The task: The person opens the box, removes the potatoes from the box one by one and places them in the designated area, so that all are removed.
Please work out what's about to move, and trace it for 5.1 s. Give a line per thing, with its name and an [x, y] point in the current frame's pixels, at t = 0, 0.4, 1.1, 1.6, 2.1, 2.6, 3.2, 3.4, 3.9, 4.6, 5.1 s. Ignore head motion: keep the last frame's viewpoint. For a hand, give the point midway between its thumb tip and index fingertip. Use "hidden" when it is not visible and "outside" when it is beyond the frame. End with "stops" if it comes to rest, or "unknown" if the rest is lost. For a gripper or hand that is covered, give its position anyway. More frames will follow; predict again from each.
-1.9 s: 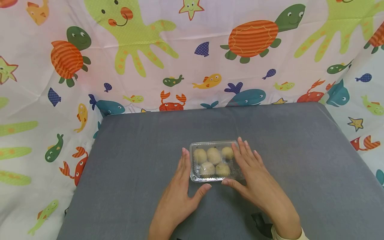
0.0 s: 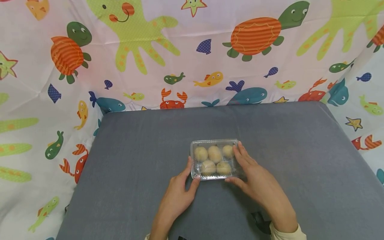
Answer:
clear plastic box's hinged lid: [215, 159] [215, 159] [216, 158] [216, 158] [217, 151] [219, 144] [219, 137] [220, 136] [220, 133] [220, 129] [219, 128]
right hand: [231, 163] [231, 163] [231, 164] [233, 162] [235, 154] [238, 145] [239, 138] [242, 135] [242, 129] stops

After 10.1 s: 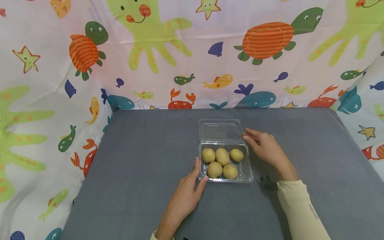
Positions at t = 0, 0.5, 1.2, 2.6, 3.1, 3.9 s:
right hand: [246, 132] [249, 132] [238, 149] [229, 172] stops

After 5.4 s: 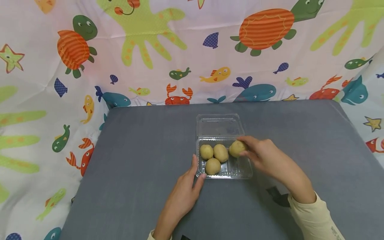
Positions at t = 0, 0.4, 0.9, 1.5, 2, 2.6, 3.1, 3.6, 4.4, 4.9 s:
small yellow potato: [238, 148] [248, 137] [250, 133] [254, 133] [254, 135] stops
right hand: [239, 146] [248, 135] [252, 131] [256, 130] [256, 132] [256, 135] stops

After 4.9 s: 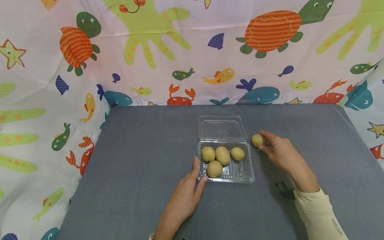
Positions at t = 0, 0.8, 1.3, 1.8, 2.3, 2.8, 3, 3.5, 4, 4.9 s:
right hand: [259, 140] [259, 138] [253, 140] [244, 145] [231, 156] [221, 165] [219, 167] [216, 168] stops

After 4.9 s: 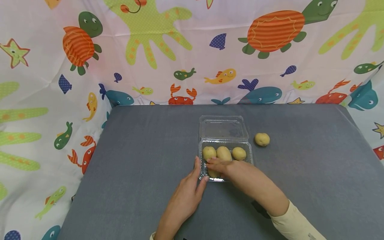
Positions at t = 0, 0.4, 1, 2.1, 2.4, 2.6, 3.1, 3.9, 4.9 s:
small yellow potato: [215, 170] [215, 170] [215, 170] [216, 169] [217, 168] [220, 167] [223, 165] [234, 157] [248, 149]
right hand: [215, 169] [215, 169] [216, 170] [221, 169] [221, 168] [223, 166] [230, 164] [241, 157] [256, 150]

